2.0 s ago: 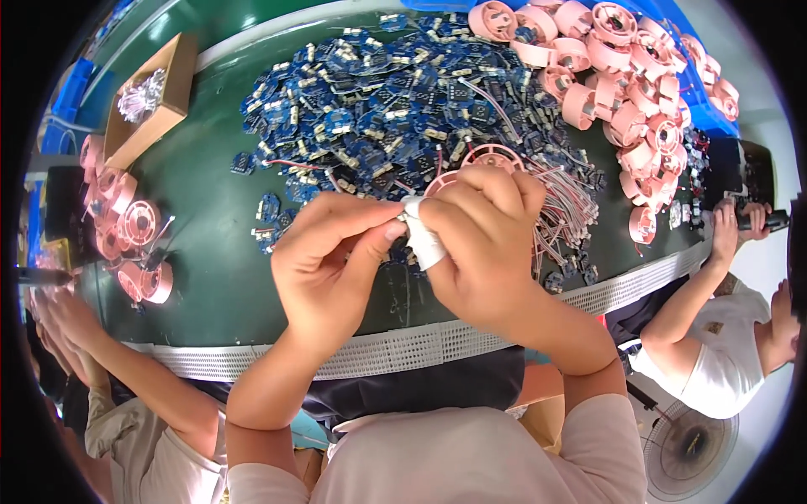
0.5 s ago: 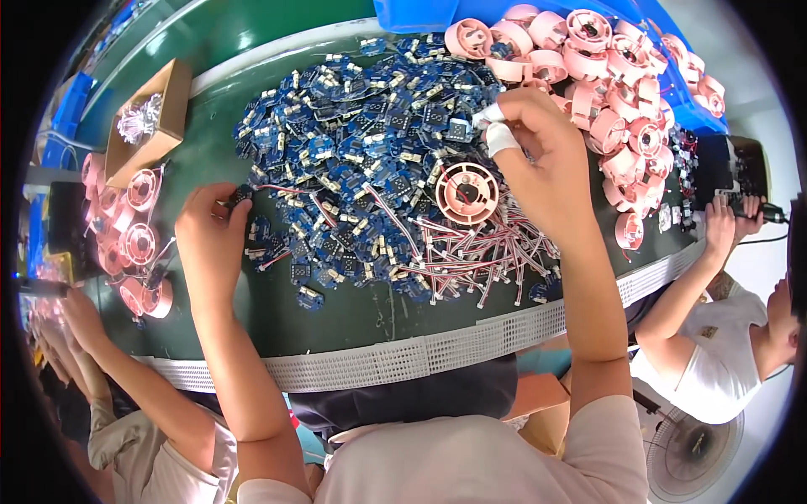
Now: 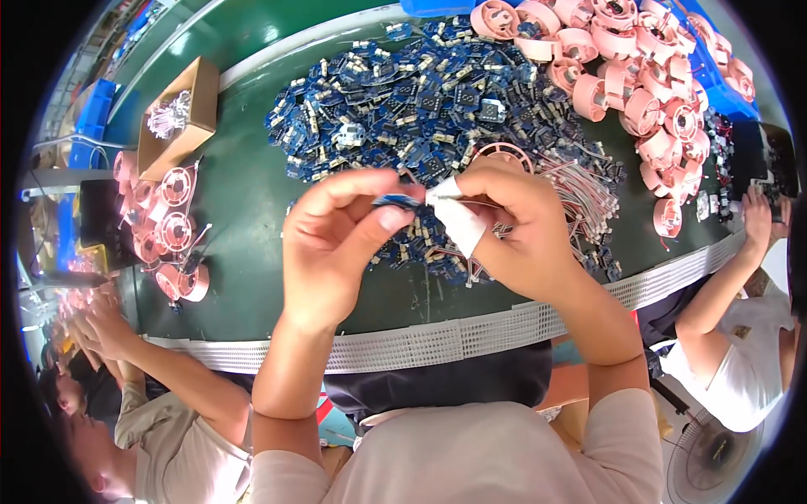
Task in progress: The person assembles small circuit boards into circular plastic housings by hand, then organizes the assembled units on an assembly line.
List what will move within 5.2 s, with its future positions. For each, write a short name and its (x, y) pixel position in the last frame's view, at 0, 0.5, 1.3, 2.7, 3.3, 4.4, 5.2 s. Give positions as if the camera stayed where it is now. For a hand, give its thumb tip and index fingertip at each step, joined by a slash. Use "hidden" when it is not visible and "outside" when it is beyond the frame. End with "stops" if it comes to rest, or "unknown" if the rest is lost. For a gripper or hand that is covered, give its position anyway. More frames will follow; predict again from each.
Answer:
pink circular plastic housing: (502, 161) (502, 161) (502, 161) (502, 161) (502, 161) (480, 174) (463, 214)
small blue circuit board: (397, 202) (396, 211) (400, 260) (404, 230) (417, 231) hidden hidden
small blue circuit board: hidden hidden hidden hidden hidden (357, 159) (401, 209)
left hand: (398, 220)/(396, 193) (404, 229)/(396, 188) (409, 269)/(409, 247) (410, 239)/(414, 211) (411, 240)/(416, 218) (349, 178)/(352, 160) (406, 224)/(400, 184)
right hand: (451, 215)/(446, 197) (436, 227)/(429, 207) (442, 263)/(443, 259) (631, 127)/(634, 104) (447, 248)/(443, 234) (490, 174)/(494, 151) (439, 216)/(433, 202)

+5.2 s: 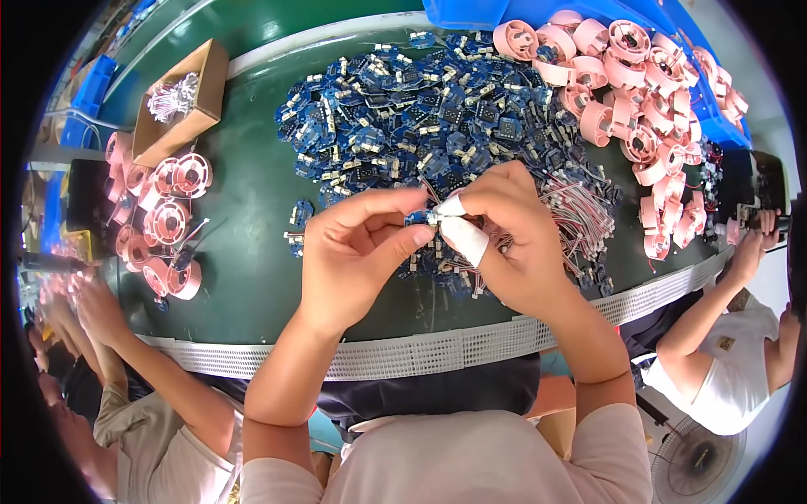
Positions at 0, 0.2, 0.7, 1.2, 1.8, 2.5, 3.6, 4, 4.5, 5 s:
pink circular plastic housing: (480, 227) (475, 237) (464, 261) (443, 261) (443, 264) (445, 261) (439, 257) (441, 285) (353, 206) (316, 208)
small blue circuit board: (420, 218) (429, 226) (432, 246) (413, 222) (417, 218) (412, 219) (416, 223) (427, 263) (264, 196) (252, 177)
red and white connector wire: hidden hidden hidden hidden hidden (472, 161) (467, 225) (394, 220) (302, 216) (295, 216)
bunch of pink housings: hidden hidden hidden hidden hidden hidden hidden hidden (678, 234) (649, 215)
left hand: (423, 234)/(421, 193) (424, 240)/(429, 217) (426, 250)/(431, 234) (407, 233)/(411, 208) (418, 230)/(425, 203) (417, 229)/(420, 204) (416, 234)/(415, 210) (418, 267)/(425, 248) (267, 206)/(262, 184) (282, 171)/(258, 140)
right hand: (456, 227)/(451, 213) (458, 237)/(454, 223) (465, 231)/(467, 211) (455, 208)/(447, 190) (454, 223)/(451, 204) (507, 172)/(514, 154) (442, 234)/(445, 217) (449, 266)/(447, 251) (565, 228)/(578, 209) (628, 214)/(655, 206)

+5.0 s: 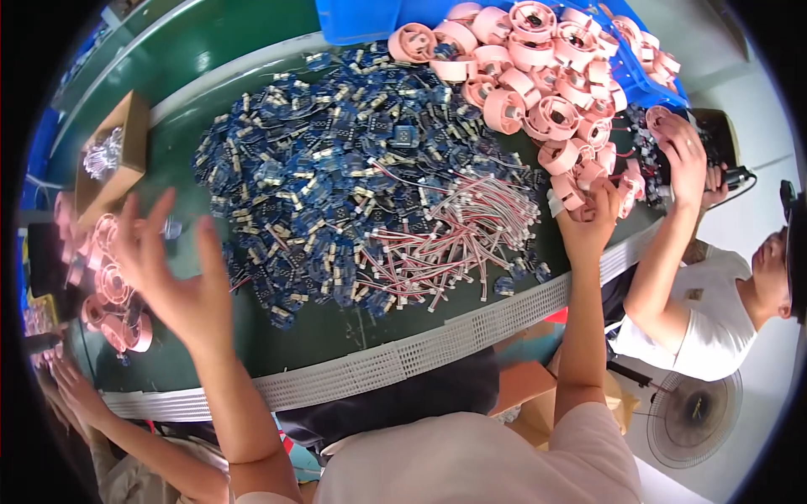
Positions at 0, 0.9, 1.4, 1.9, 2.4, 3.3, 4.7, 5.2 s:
pink circular plastic housing: (235, 249) (173, 268) stops
small blue circuit board: (171, 229) (192, 225) (192, 225) (192, 225) hidden hidden hidden hidden
bunch of pink housings: (580, 192) (529, 87) (408, 74) (404, 80) stops
bunch of pink housings: hidden hidden hidden hidden (555, 156) (554, 151) (588, 152) (592, 156)
left hand: (197, 219)/(171, 194) (346, 241)/(302, 172) (342, 236)/(305, 171) (340, 232)/(302, 171) (304, 233)/(271, 185) (285, 226)/(269, 195) (271, 226)/(263, 202) (263, 224)/(256, 204)
right hand: (558, 196)/(585, 182) (511, 117)/(548, 82) (354, 108)/(354, 77) (551, 226)/(613, 179) (552, 184)/(587, 138) (541, 180)/(569, 139) (612, 164)/(608, 155) (617, 169)/(614, 157)

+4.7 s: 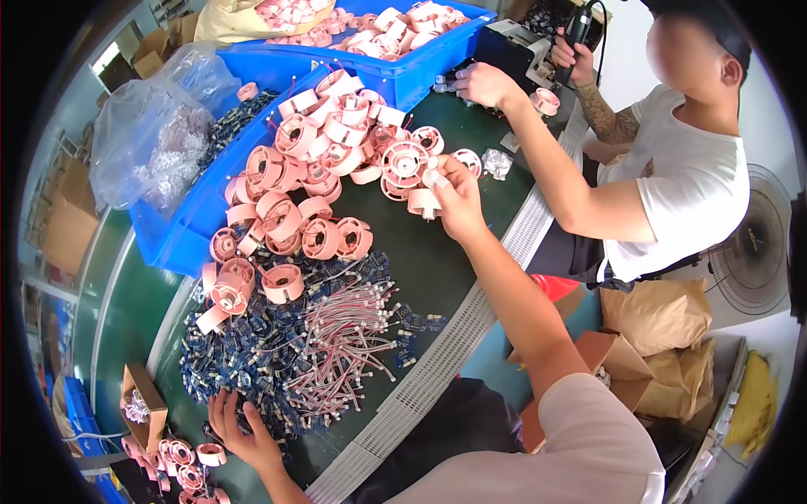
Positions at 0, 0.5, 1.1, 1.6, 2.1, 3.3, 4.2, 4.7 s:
bunch of pink housings: (411, 179) (416, 179) (432, 171) (265, 252) (281, 252) stops
cluster of pink housings: hidden hidden (412, 186) (412, 186) (412, 186) (411, 184) (411, 216) (391, 231)
left hand: (245, 407)/(233, 396) (241, 408)/(232, 398) (242, 408)/(232, 398) (239, 415)/(228, 405) (193, 451)/(168, 434) (121, 433)/(125, 382) unknown
right hand: (429, 173)/(421, 169) (437, 173)/(427, 165) (452, 165)/(439, 160) (261, 253)/(266, 237) (413, 228)/(430, 154) (416, 205)/(418, 175) (425, 234)/(430, 211) (405, 241)/(408, 215)

